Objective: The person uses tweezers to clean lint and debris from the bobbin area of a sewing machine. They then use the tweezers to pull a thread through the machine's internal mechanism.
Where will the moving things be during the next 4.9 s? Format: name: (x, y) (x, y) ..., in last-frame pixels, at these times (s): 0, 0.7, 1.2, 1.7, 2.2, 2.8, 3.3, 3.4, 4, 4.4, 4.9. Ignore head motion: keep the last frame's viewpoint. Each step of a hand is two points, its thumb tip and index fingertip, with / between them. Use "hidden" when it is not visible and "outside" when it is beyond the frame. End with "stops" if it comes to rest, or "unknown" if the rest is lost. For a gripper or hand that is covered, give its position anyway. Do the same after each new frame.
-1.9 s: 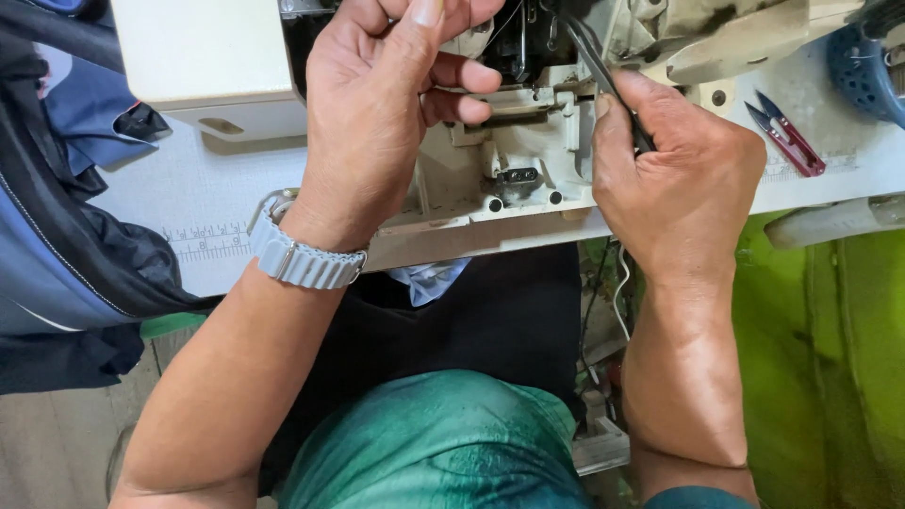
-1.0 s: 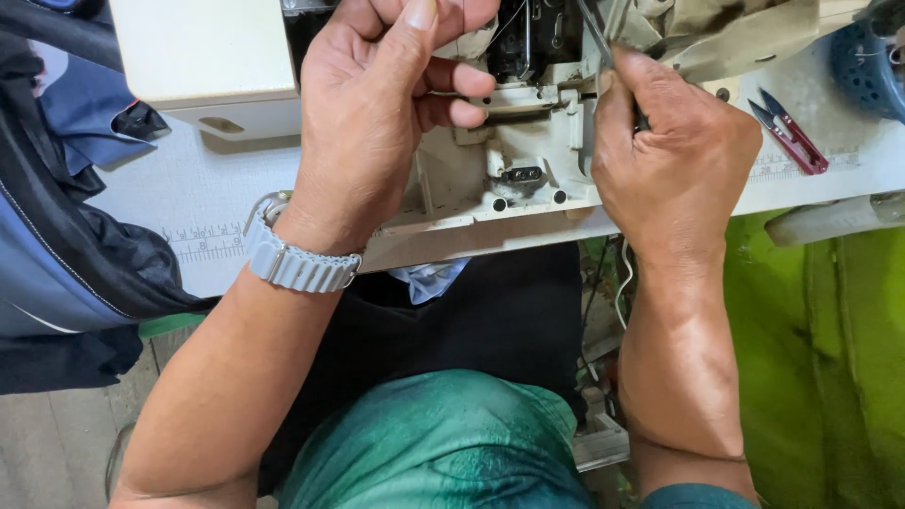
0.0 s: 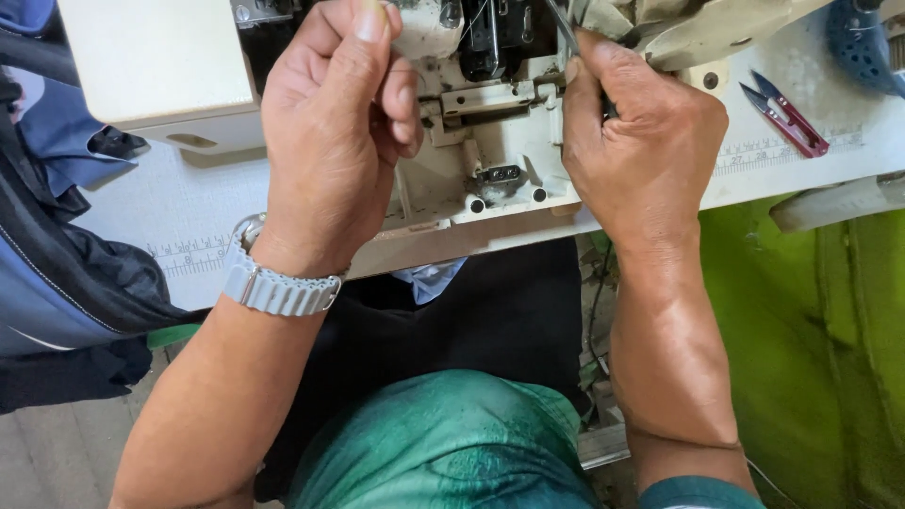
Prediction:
metal tweezers: (570, 38) (570, 50) (555, 80) (546, 51) (553, 75) (576, 148) (613, 243) (610, 251) (610, 272) (584, 291) (666, 330)
thin white thread: (470, 25) (449, 34) (446, 26) (431, 40) (375, 136) (354, 156) (461, 36) hidden hidden hidden (466, 33)
left hand: (375, 10)/(391, 36) (322, 21)/(350, 35) (324, 14)/(350, 32) (375, 78)/(387, 101) (464, 203)/(456, 204) (514, 249)/(513, 241) (439, 93)/(434, 104) (470, 54)/(453, 61) (480, 38)/(479, 61) (461, 47)/(452, 99) (515, 110)/(474, 133)
right hand: (582, 63)/(576, 34) (579, 75)/(577, 29) (575, 113)/(578, 74) (568, 80)/(555, 40) (579, 107)/(565, 66) (585, 187)/(515, 169) (556, 291)/(551, 283) (554, 295)/(549, 284) (556, 313)/(552, 304) (531, 300)/(538, 299) (599, 330)/(608, 329)

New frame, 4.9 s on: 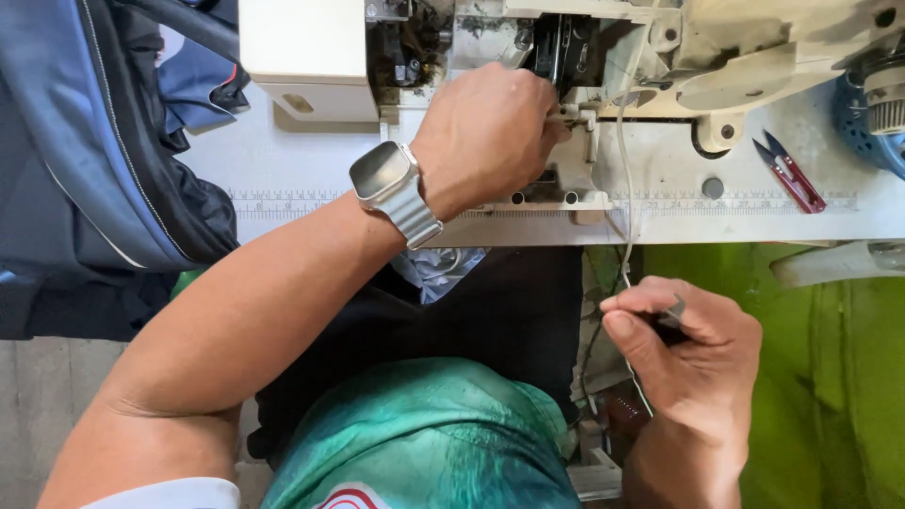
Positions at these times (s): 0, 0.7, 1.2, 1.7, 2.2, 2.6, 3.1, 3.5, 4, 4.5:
metal tweezers: (667, 317) (684, 328) (667, 317) (595, 110) (738, 115) (592, 139) (557, 127) (533, 109) (576, 126) (534, 105)
thin white thread: (532, 57) (547, 118) (545, 127) (545, 114) (539, 92) (529, 124) (530, 127) (503, 125) (515, 88) (490, 69)
left hand: (561, 124)/(523, 139) (513, 121)/(489, 161) (537, 148)/(514, 176) (534, 130)/(516, 152) (489, 111)/(474, 140) (482, 122)/(468, 149) (516, 154)/(517, 173) (496, 156)/(483, 183) (480, 137)/(473, 162) (454, 141)/(459, 148)
right hand: (610, 311)/(617, 313) (629, 331)/(634, 321) (606, 314)/(605, 309) (556, 136)/(567, 166) (683, 153)/(676, 158) (546, 158)/(561, 180) (530, 148)/(539, 174) (514, 132)/(531, 162) (533, 137)/(518, 138) (496, 122)/(483, 82)

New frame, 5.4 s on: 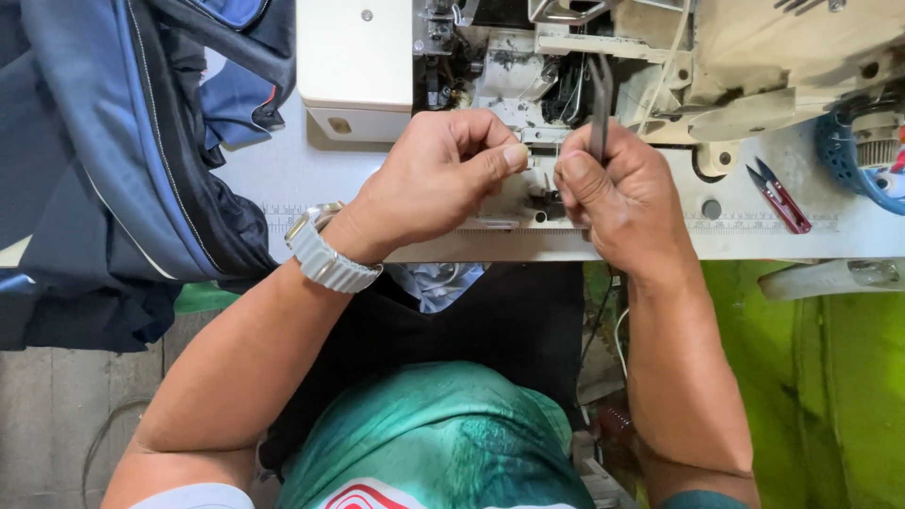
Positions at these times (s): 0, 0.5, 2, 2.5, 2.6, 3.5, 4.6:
metal tweezers: (598, 134) (621, 125) (603, 121) (614, 121) (602, 126) (608, 128) (681, 115)
thin white thread: (549, 130) (557, 118) (554, 102) (557, 86) (558, 86) (543, 88) (605, 97)
left hand: (516, 150)/(516, 172) (542, 160)/(549, 155) (523, 146)/(529, 153) (528, 121)/(536, 130) (532, 126)/(533, 140) (539, 135)/(543, 152) (573, 92)/(575, 84)
right hand: (564, 148)/(558, 171) (578, 141)/(571, 161) (557, 139)/(556, 157) (568, 143)/(554, 131) (564, 147)/(546, 143) (562, 133)/(554, 116) (634, 123)/(624, 133)

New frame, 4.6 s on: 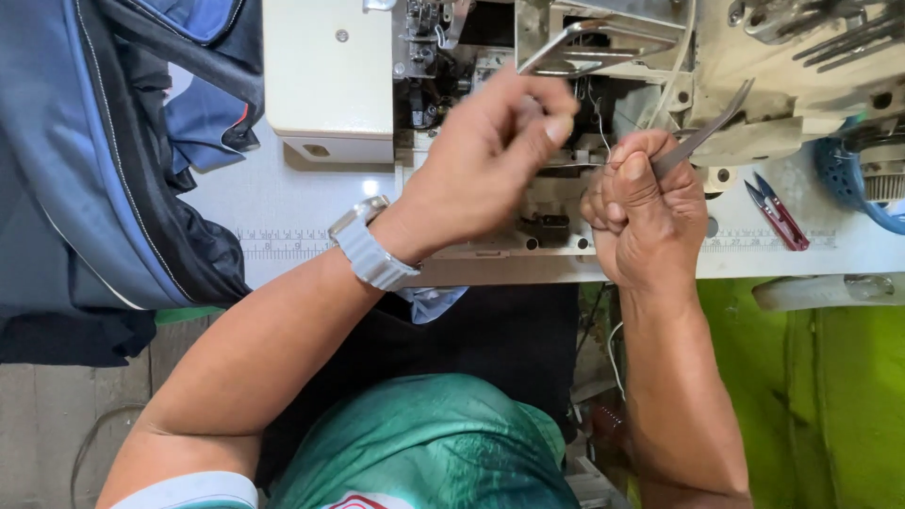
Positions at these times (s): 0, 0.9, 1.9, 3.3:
metal tweezers: (682, 150) (680, 152) (761, 230) (726, 258)
thin white thread: (601, 127) (578, 139) (617, 120) hidden
left hand: (566, 125)/(568, 116) (542, 129)/(550, 141) (506, 126)/(493, 140) unknown
right hand: (632, 158)/(620, 165) (623, 160)/(613, 168) (690, 225)/(678, 198) (763, 249)/(677, 225)

